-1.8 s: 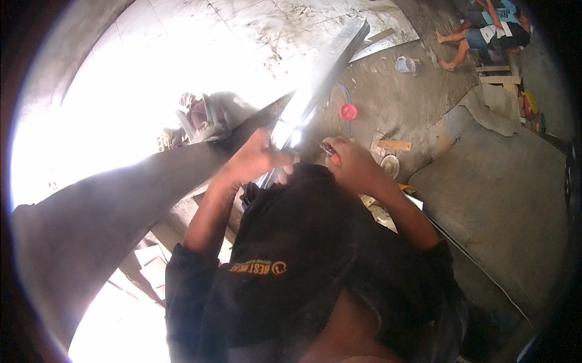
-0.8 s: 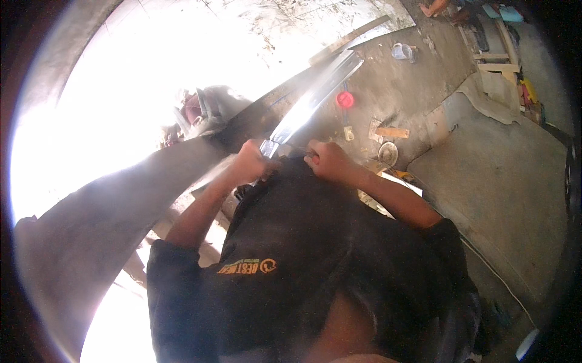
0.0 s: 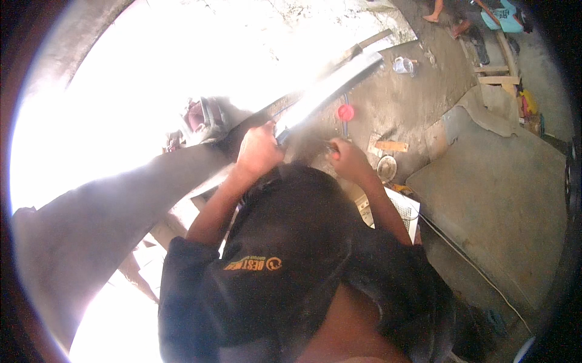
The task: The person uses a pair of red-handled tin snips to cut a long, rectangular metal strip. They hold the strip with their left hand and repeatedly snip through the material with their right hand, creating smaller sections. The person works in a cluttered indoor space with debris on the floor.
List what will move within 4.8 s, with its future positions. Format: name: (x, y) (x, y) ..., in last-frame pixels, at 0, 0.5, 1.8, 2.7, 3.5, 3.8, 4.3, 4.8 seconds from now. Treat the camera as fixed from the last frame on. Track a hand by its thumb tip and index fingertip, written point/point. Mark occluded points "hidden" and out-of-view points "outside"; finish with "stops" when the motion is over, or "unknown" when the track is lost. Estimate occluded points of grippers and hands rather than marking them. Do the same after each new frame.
long silver metal strip: (320, 94) (354, 127) (334, 86) (335, 86) (321, 90) (332, 91) (340, 112) (348, 109)
red-handled tin snips: (331, 150) (411, 117) (329, 153) (330, 156) (339, 165) (341, 167) (330, 164) (333, 158)
left hand: (288, 141)/(276, 134) (311, 170)/(301, 155) (291, 135)/(278, 115) (299, 141)/(286, 126) (307, 159)/(308, 147) (307, 153)/(302, 134) (300, 151)/(286, 137) (307, 146)/(294, 129)
right hand: (328, 154)/(334, 148) (398, 105)/(391, 100) (333, 164)/(336, 150) (332, 165)/(335, 150) (342, 177)/(351, 149) (343, 177)/(350, 155) (328, 173)/(331, 163) (323, 154)/(329, 155)

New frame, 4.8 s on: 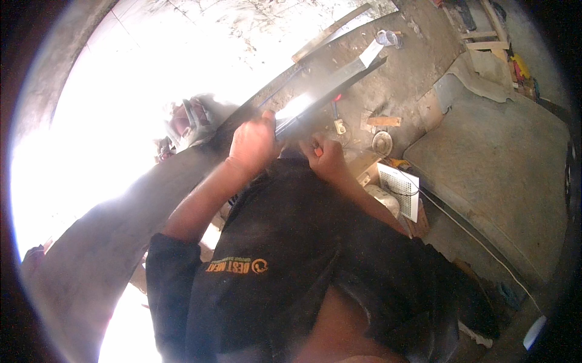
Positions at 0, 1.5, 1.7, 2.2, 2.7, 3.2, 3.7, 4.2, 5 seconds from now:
long silver metal strip: (320, 93) (298, 82) (304, 90) (324, 90) (343, 91) (340, 94) (326, 105) (340, 103) (348, 85)
red-handled tin snips: (314, 145) (323, 144) (328, 151) (305, 136) (324, 137) (326, 135) (309, 146) (312, 149) (323, 138)
left hand: (283, 138)/(266, 123) (284, 154)/(290, 151) (288, 160)/(290, 153) (271, 149)/(267, 144) (290, 143)/(279, 129) (288, 134)/(275, 124) (289, 151)/(286, 150) (295, 164)/(296, 158) (307, 152)/(318, 144)
right hand: (302, 143)/(310, 143) (327, 154)/(331, 142) (327, 158)/(330, 148) (302, 148)/(309, 140) (318, 145)/(326, 143) (316, 140)/(326, 137) (306, 145)/(312, 140) (311, 152)/(319, 151) (327, 140)/(329, 130)

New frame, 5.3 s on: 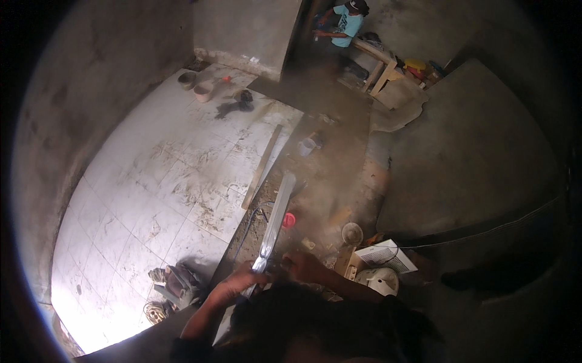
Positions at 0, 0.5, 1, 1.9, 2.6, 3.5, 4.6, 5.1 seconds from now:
long silver metal strip: (275, 224) (265, 226) (252, 218) (296, 237) (298, 237) (299, 231) (300, 234) (293, 247)
red-handled tin snips: (286, 261) (282, 266) (298, 254) (340, 214) (343, 204) (345, 196) (341, 184) (322, 211)
left hand: (269, 279)/(273, 274) (266, 273)/(261, 268) (251, 259)/(233, 256) (271, 268)/(260, 260) (282, 274)/(272, 267) (285, 274)/(277, 263) (281, 277)/(276, 271) (285, 283)/(281, 277)
right hand: (285, 266)/(288, 262) (284, 269)/(288, 267) (294, 259)/(295, 254) (324, 204)/(323, 212) (325, 202)/(335, 194) (318, 204)/(335, 186) (321, 193)/(329, 184) (312, 208)/(309, 215)

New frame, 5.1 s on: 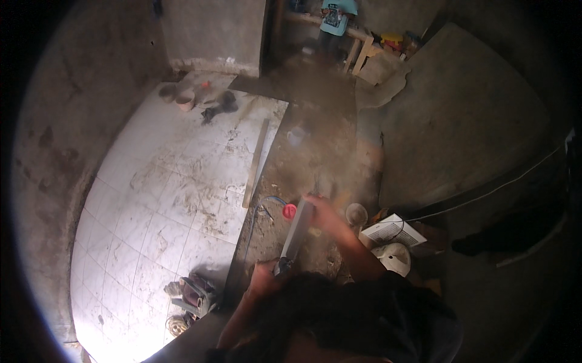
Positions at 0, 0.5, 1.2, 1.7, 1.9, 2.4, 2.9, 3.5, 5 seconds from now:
long silver metal strip: (294, 236) (293, 231) (249, 208) (257, 213) (263, 221) (280, 228) (290, 241) (287, 245) (278, 252)
red-handled tin snips: (316, 195) (307, 207) (295, 224) (282, 243) (284, 244) (292, 252) (296, 265) (292, 271) (286, 277)
left hand: (290, 273)/(286, 268) (292, 259)/(287, 252) (265, 247)/(258, 246) (266, 251)/(259, 243) (268, 254)/(262, 245) (271, 260)/(268, 257) (280, 270)/(274, 265) (281, 279)/(280, 275) (268, 296)/(280, 286)
right hand: (306, 194)/(305, 201) (299, 203)/(292, 209) (308, 275)/(301, 262) (295, 253)/(283, 238) (296, 254)/(287, 243) (293, 265)/(289, 254) (296, 277)/(290, 263) (290, 283)/(283, 269) (287, 287)/(280, 272)

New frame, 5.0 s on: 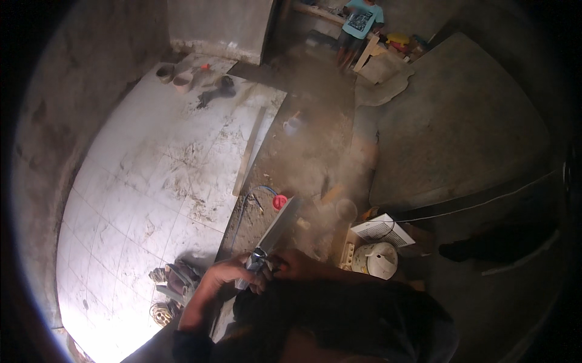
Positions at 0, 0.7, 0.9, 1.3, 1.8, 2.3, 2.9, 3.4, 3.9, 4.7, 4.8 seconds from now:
long silver metal strip: (271, 238) (280, 252) (283, 254) (294, 260) (301, 259) (317, 258) (320, 268) (303, 273) (310, 278) (264, 284) (278, 287)
red-handled tin snips: (276, 264) hidden hidden hidden (292, 276) (307, 276) (306, 281) (316, 279) (315, 283) (311, 270) (315, 267)
left hand: (257, 282)/(270, 273) (265, 291)/(272, 278) (269, 287)/(276, 276) (283, 290)/(279, 278) (295, 294)/(286, 281) (304, 287)/(292, 275) (305, 292)/(280, 269) (284, 294)/(283, 277) (285, 279)/(295, 262) (228, 266)/(241, 256) (245, 260)/(262, 256)
right hand: (276, 275)/(270, 259) (278, 287)/(275, 282) (282, 285)/(279, 277) (289, 289)/(287, 280) (294, 289)/(293, 277) (308, 288)/(304, 274) (309, 289)/(306, 277) (309, 293)/(307, 283) (308, 297)/(308, 295) (304, 287)/(307, 281) (308, 286)/(310, 279)

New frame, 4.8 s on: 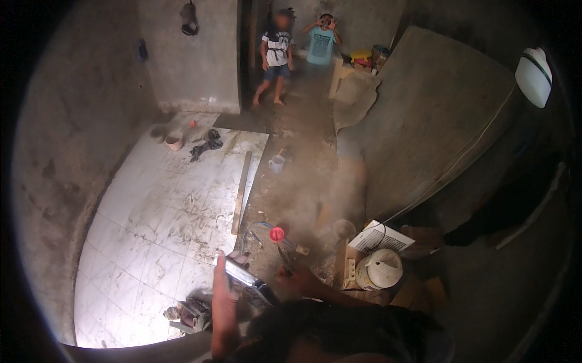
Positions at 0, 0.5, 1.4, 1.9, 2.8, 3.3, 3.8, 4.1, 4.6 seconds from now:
long silver metal strip: (252, 281) (271, 272) (262, 245) (267, 250) (269, 274) (270, 295) (250, 282) (264, 288) (284, 294)
red-handled tin snips: (285, 261) (289, 258) (306, 230) (285, 263) (287, 278) (283, 295) (266, 285) (278, 289) (297, 293)
left hand: (219, 253)/(236, 253) (258, 244)/(273, 244) (268, 267)/(252, 249) (261, 276)/(248, 257) (264, 296)/(253, 279) (228, 266)/(253, 269) (229, 229)/(247, 235) (254, 253)/(271, 256) (271, 257)/(281, 258)
right hand: (279, 279)/(281, 274) (278, 275)/(279, 270) (294, 247)/(293, 240) (296, 275)/(285, 255) (292, 288)/(285, 278) (291, 303)/(285, 295) (269, 295)/(259, 285) (282, 304)/(267, 288) (295, 306)/(293, 299)

